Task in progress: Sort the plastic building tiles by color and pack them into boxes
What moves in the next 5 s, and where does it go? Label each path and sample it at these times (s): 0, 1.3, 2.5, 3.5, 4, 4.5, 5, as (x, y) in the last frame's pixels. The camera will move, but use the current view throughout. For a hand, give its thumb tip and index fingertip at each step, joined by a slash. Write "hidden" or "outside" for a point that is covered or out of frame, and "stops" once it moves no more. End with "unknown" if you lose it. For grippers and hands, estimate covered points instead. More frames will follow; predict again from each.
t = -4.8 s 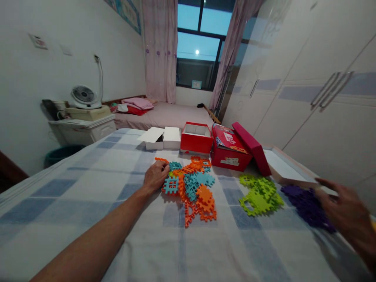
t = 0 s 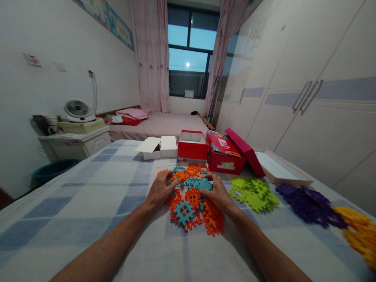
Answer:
stack of orange tiles: (213, 218) (212, 220) (191, 205) (174, 213) (174, 210) (264, 223) (309, 246)
left hand: (176, 180)/(175, 175) (172, 176)/(173, 175) (177, 179)/(173, 185) (168, 175)/(166, 168) (165, 172)/(165, 168) stops
right hand: (203, 190)/(206, 178) (211, 224)/(210, 217) (195, 195)/(195, 194) (170, 210)/(176, 193) (168, 211)/(176, 190) (254, 215)/(257, 201) (303, 228)/(306, 222)

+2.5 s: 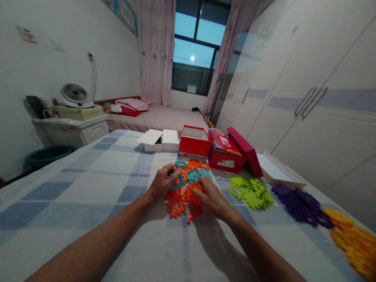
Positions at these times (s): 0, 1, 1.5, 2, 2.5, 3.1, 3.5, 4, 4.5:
stack of orange tiles: (193, 198) (176, 204) (176, 202) (263, 219) (300, 242) (294, 238) stops
orange triangular tile: hidden hidden hidden (196, 214) (196, 214) (196, 212) (202, 194) hidden hidden
left hand: (180, 172)/(176, 178) (169, 168)/(167, 161) (167, 165)/(166, 161) (166, 164)/(166, 161) (165, 164)/(165, 162) (169, 163)/(171, 162) (170, 162)/(176, 168) (170, 169)/(173, 171) (169, 173)/(169, 166)
right hand: (196, 189)/(196, 187) (171, 202)/(177, 186) (169, 203)/(178, 182) (253, 211)/(255, 198) (295, 226)/(298, 221) (203, 222)/(200, 209) (203, 198)/(199, 193) (197, 182)/(195, 185) (208, 164)/(206, 163)

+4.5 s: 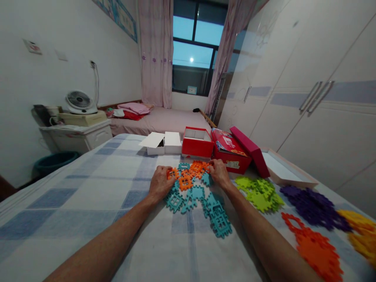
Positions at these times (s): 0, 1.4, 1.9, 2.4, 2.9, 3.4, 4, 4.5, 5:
bunch of orange tiles: (201, 167) (213, 164) (195, 166) (204, 157) (184, 175) (187, 180) (191, 168) (196, 176) (282, 228)
left hand: (173, 176)/(173, 169) (169, 174)/(171, 168) (170, 174)/(172, 168) (170, 174)/(172, 167) (169, 172)/(169, 165) (166, 170)/(167, 163) (174, 169)/(173, 164) (181, 168)/(183, 165) (176, 168)/(176, 167)
right hand: (212, 166)/(210, 164) (214, 168)/(214, 169) (194, 165)/(196, 165) (200, 157)/(201, 156) (184, 173)/(186, 172) (186, 176)/(185, 177) (191, 164)/(189, 165) (198, 173)/(199, 171) (282, 223)/(283, 225)

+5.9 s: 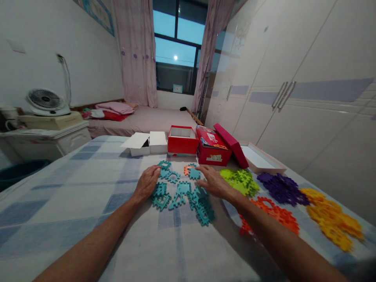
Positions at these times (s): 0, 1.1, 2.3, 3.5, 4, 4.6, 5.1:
orange window tile: (187, 170) (219, 182) (225, 224) (233, 217) (240, 222) (243, 225) (243, 225)
pile of teal tiles: (181, 193) (181, 193) (194, 188) (183, 187) stops
bunch of purple tiles: hidden hidden hidden hidden hidden (288, 188) (280, 182)
right hand: (200, 181)/(196, 170) (221, 177)/(220, 176) (232, 222)/(229, 218) (243, 221)/(237, 210) (254, 228)/(250, 214) (295, 196)/(303, 184) (264, 184)/(269, 173)

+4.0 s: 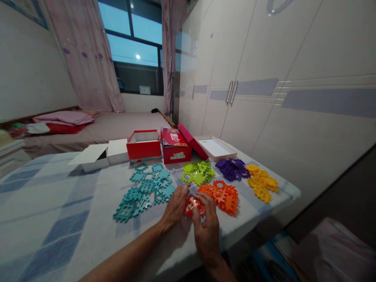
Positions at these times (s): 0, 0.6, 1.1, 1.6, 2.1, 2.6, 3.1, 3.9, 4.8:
bunch of purple tiles: hidden (234, 168) (231, 165) (228, 163) (229, 143) (215, 151) stops
small bunch of purple tiles: hidden hidden (218, 164) (218, 164) (218, 164) (216, 163) (215, 163) (217, 146) (215, 149)
purple open-frame tile: hidden hidden hidden hidden (225, 171) (225, 171) (225, 171) (225, 171) (236, 174)
left hand: (187, 190)/(193, 187) (193, 185)/(197, 183) stops
right hand: (199, 208)/(196, 198) (238, 174)/(244, 163) (221, 170)/(225, 159) (226, 164)/(225, 160) (226, 139)/(230, 138) (216, 163)/(216, 158) (216, 167)/(212, 162) (219, 151)/(220, 149) (233, 175)/(235, 174)

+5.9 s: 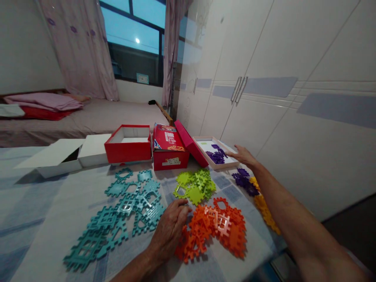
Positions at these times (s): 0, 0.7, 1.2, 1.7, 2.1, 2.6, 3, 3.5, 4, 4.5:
purple open-frame tile: (220, 152) (213, 156) hidden hidden hidden hidden hidden hidden hidden hidden
handful of purple tiles: (244, 181) (235, 178) (232, 177) (229, 177) (227, 178) (225, 180) (220, 177) (219, 176) (217, 175) (217, 173)
right hand: (226, 153)/(233, 146) (232, 181)/(228, 171) (228, 182)/(227, 173) unknown

